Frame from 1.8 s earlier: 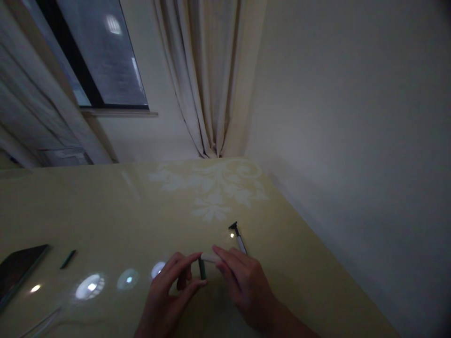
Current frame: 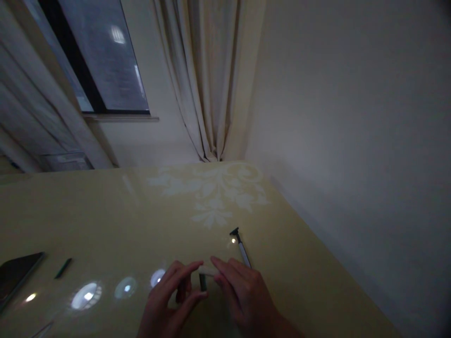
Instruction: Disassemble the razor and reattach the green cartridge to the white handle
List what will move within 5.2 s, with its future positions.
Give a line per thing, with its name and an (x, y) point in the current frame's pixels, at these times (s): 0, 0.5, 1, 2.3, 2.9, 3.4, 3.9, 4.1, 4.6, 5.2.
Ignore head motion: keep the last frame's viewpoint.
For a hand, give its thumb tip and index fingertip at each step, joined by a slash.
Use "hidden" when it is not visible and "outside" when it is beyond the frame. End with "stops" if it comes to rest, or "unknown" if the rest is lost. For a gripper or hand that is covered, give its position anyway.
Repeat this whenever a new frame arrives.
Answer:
white toothbrush with dark bristles: (212, 270) (213, 272) (206, 284) (207, 281) (207, 281) (211, 272) (214, 265) (212, 272) stops
green razor cartridge: (203, 281) (201, 279) (199, 273) (196, 269) (198, 269) (201, 279) stops
right hand: (217, 280)/(208, 261) (217, 281)/(207, 262) (214, 289)/(204, 268) (212, 287)/(203, 267) (213, 286)/(203, 267) (216, 276)/(206, 261) (217, 272)/(207, 258) (214, 279)/(206, 261) (216, 279)/(207, 262) (216, 282)/(206, 265)

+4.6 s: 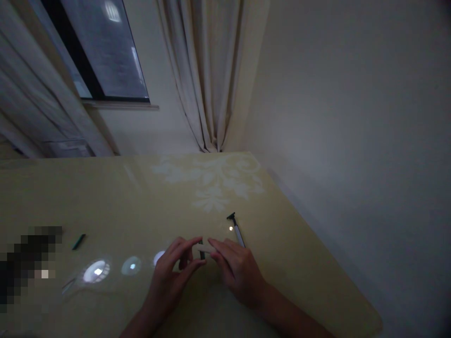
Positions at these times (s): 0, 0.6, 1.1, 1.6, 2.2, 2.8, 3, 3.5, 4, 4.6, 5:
green razor cartridge: (202, 253) (202, 253) (199, 248) (199, 246) (200, 245) (199, 244) (197, 244) (201, 249) stops

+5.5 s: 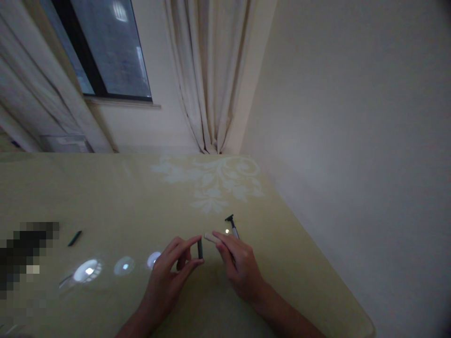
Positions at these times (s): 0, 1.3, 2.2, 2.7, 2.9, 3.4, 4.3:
white toothbrush with dark bristles: (215, 239) (212, 246) (211, 247) (205, 256) (207, 252) (210, 242) (261, 216)
green razor cartridge: (200, 249) (199, 249) (198, 249) (196, 246) (197, 248) (199, 249) (252, 221)
left hand: (199, 256)/(202, 238) (199, 255)/(200, 236) (198, 253)/(198, 236) (196, 252)/(197, 236) (197, 253)/(198, 236) (197, 252)/(197, 236) (249, 224)/(249, 210)
right hand: (216, 248)/(207, 238) (211, 254)/(203, 241) (211, 256)/(203, 242) (208, 261)/(199, 245) (209, 257)/(200, 243) (208, 250)/(201, 237) (250, 215)/(250, 223)

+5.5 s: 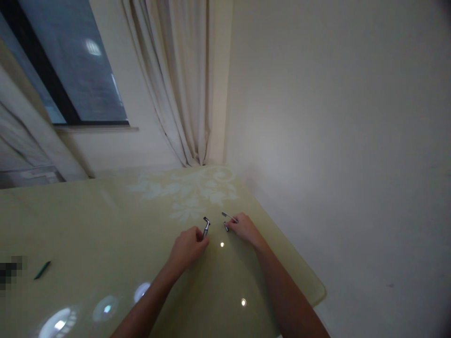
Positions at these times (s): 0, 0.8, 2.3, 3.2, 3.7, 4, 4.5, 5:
white toothbrush with dark bristles: (234, 221) hidden (227, 233) (152, 256) (143, 229) stops
green razor cartridge: (226, 227) (226, 227) (223, 228) (183, 237) (144, 245) stops
silver and black razor handle: (205, 233) (217, 231) (207, 232) (143, 239) (175, 262) (180, 244) (180, 258) (170, 263)
dark green razor cartridge: (206, 220) (214, 218) (203, 216) (140, 216) (180, 236) (171, 244) (164, 260) (159, 263)
left hand: (204, 237)/(200, 237) (222, 230)/(217, 224) (207, 236)/(204, 243) (145, 247)/(142, 260) (176, 271)/(170, 281) (166, 269)/(169, 245) (167, 271)/(171, 251) (157, 283)/(169, 253)

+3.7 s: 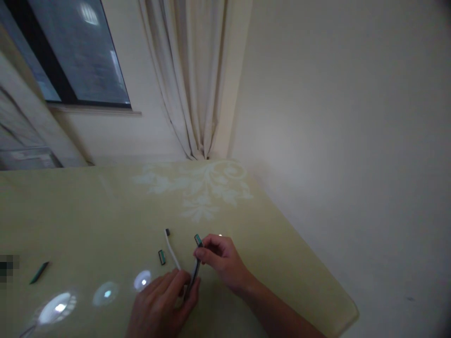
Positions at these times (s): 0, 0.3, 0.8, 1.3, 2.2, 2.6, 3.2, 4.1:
silver and black razor handle: (195, 272) (202, 253) (202, 270) (194, 279) (194, 285) stops
dark green razor cartridge: (199, 241) (192, 254) (183, 270) (181, 277) (182, 284) (181, 284) (181, 284) (179, 290)
left hand: (194, 280)/(187, 291) (184, 279)/(184, 250) (186, 283)/(188, 258) (180, 302)/(188, 263) (179, 308)/(190, 270) (178, 309)/(189, 271) (177, 310)/(188, 270) (173, 321)/(188, 276)
right hand: (195, 250)/(200, 255) (193, 261)/(199, 266) (182, 279)/(185, 284) (196, 275)/(192, 304) (199, 281)/(200, 314) (199, 280)/(202, 311) (199, 281)/(206, 306) (198, 284)/(211, 307)

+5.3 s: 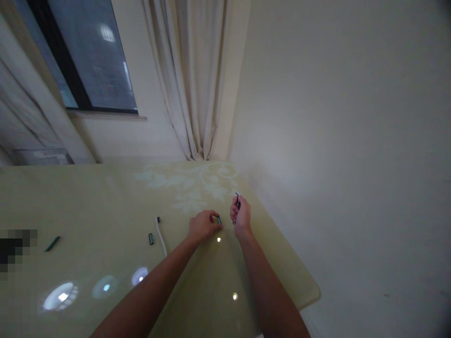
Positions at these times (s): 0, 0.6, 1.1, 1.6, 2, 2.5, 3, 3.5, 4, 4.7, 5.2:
green razor cartridge: (151, 239) (151, 239) (151, 239) (151, 239) (154, 242) (158, 236) (163, 248) (162, 251) stops
silver and black razor handle: (237, 207) (236, 205) (229, 208) (186, 229) (181, 234) (184, 242) (173, 250) stops
right hand: (237, 194)/(235, 203) (237, 193)/(235, 203) (229, 195)/(224, 205) (181, 227)/(175, 236) (178, 231)/(170, 240) (182, 228)/(173, 251) (175, 241)/(169, 274) (173, 242)/(165, 277) (173, 242)/(165, 275) (173, 243)/(165, 278) (174, 244)/(162, 281)

